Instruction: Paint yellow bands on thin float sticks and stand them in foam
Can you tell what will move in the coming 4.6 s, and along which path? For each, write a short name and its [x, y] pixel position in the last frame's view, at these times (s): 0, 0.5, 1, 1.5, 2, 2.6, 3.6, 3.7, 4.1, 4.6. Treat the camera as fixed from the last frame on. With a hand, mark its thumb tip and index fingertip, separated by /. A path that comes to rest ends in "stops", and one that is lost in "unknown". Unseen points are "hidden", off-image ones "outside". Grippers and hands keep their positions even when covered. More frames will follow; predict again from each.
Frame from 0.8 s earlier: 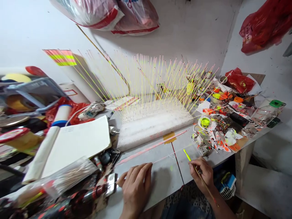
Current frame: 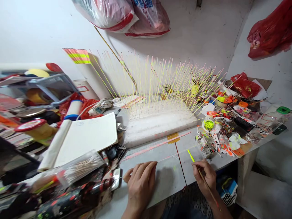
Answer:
wooden paintbrush with yellow tip: [202, 176] [194, 182] [196, 180] [188, 184] [188, 183] [180, 189] [175, 194] [173, 195] [171, 193] [173, 192]
left hand: [153, 166]/[156, 163] [153, 165]/[157, 164] [153, 166]/[157, 164] [152, 166]/[157, 165] [153, 167]/[157, 165] [153, 167]/[157, 166] [142, 172]/[149, 169] [137, 174]/[145, 171] [135, 175]/[143, 172] [135, 176]/[143, 172]
right hand: [195, 167]/[193, 166] [187, 170]/[185, 170] [189, 169]/[187, 169] [181, 174]/[178, 176] [181, 173]/[180, 173] [174, 179]/[171, 180] [170, 186]/[167, 187] [167, 186]/[164, 187] [164, 183]/[162, 183] [166, 183]/[164, 182]

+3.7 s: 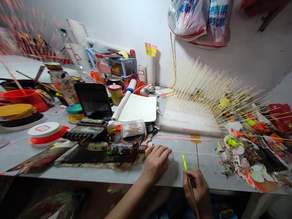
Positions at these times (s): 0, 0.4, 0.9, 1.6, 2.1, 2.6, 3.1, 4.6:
wooden paintbrush with yellow tip: [190, 186] [188, 183] [190, 183] [179, 182] [182, 180] [176, 184] [172, 182] [180, 191]
thin pink float stick with yellow bands: [188, 153] [188, 153] [189, 153] [190, 154] [192, 154] [193, 153] [192, 154] [209, 156]
left hand: [168, 153]/[173, 153] [166, 153]/[172, 153] [166, 153]/[172, 153] [166, 153]/[171, 153] [165, 153]/[171, 153] [158, 152]/[164, 152] [157, 153]/[162, 152] [160, 149]/[164, 151]
right hand: [186, 176]/[184, 175] [184, 172]/[182, 170] [185, 173]/[184, 171] [176, 171]/[174, 170] [178, 172]/[176, 170] [172, 175]/[169, 174] [168, 171]/[165, 169] [181, 185]/[178, 190]

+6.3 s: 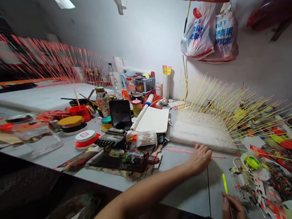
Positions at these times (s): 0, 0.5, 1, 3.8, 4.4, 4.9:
wooden paintbrush with yellow tip: hidden [244, 205] outside hidden outside outside
thin pink float stick with yellow bands: hidden [194, 154] [189, 150] [192, 172] [198, 167] [197, 165]
left hand: [210, 159]/[209, 157] [189, 153]/[189, 155] [189, 150]/[188, 150] [187, 172]/[193, 176] [190, 168]/[194, 167] [190, 166]/[192, 165]

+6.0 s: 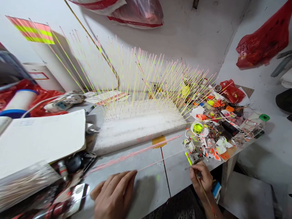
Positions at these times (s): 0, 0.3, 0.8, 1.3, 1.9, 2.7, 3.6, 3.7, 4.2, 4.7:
wooden paintbrush with yellow tip: [199, 181] [201, 178] [200, 177] [203, 177] [195, 183] [196, 182] [187, 187] [187, 187] [188, 191] [180, 195]
right hand: [192, 169]/[191, 169] [194, 167]/[193, 167] [194, 165]/[193, 165] [196, 164]/[195, 164] [188, 170]/[187, 171] [189, 169]/[188, 168] [180, 175]/[178, 175] [180, 174]/[179, 175] [180, 177]/[179, 177] [172, 180]/[171, 181]

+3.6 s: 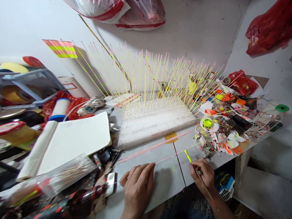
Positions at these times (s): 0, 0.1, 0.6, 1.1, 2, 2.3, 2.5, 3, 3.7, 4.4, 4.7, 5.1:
wooden paintbrush with yellow tip: [199, 177] [200, 177] [201, 180] [194, 183] [188, 187] [186, 187] [186, 187] [186, 187] [179, 189] [171, 199] stops
left hand: [151, 167]/[155, 165] [151, 167]/[154, 165] [150, 168]/[155, 165] [151, 168]/[154, 166] [150, 168]/[154, 166] [150, 169]/[154, 167] [150, 169]/[154, 167] [149, 169]/[154, 167] [149, 170]/[154, 168] [132, 179]/[138, 175] stops
right hand: [192, 166]/[191, 166] [193, 165]/[191, 166] [193, 168]/[191, 168] [186, 170]/[184, 171] [182, 176]/[179, 177] [179, 175]/[177, 176] [179, 175]/[177, 175] [179, 179]/[177, 179] [172, 180]/[170, 181] [165, 189]/[161, 190] [163, 187]/[159, 186] [163, 186]/[160, 186]

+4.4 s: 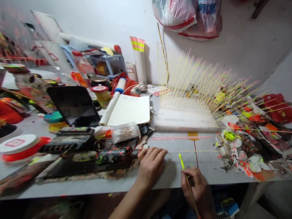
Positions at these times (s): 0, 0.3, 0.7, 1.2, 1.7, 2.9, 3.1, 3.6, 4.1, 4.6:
wooden paintbrush with yellow tip: [189, 185] [188, 184] [188, 183] [185, 184] [178, 183] [170, 185] [170, 185] [171, 183] [174, 192] [206, 188]
thin pink float stick with yellow bands: [183, 152] [184, 152] [185, 152] [186, 152] [188, 153] [187, 154] [187, 154] [191, 153] [199, 154] [241, 148]
left hand: [164, 154]/[168, 153] [163, 154]/[168, 154] [162, 155]/[168, 154] [162, 155]/[168, 154] [161, 155]/[167, 154] [153, 157]/[159, 154] [153, 157]/[159, 154] [153, 157]/[159, 155] [152, 154]/[158, 155] [192, 139]/[193, 141]
right hand: [185, 175]/[182, 174] [184, 172]/[181, 171] [184, 172]/[181, 170] [182, 177]/[179, 177] [175, 173]/[172, 173] [167, 176]/[163, 175] [167, 175]/[162, 174] [169, 175]/[164, 175] [174, 187]/[170, 191] [207, 185]/[205, 189]

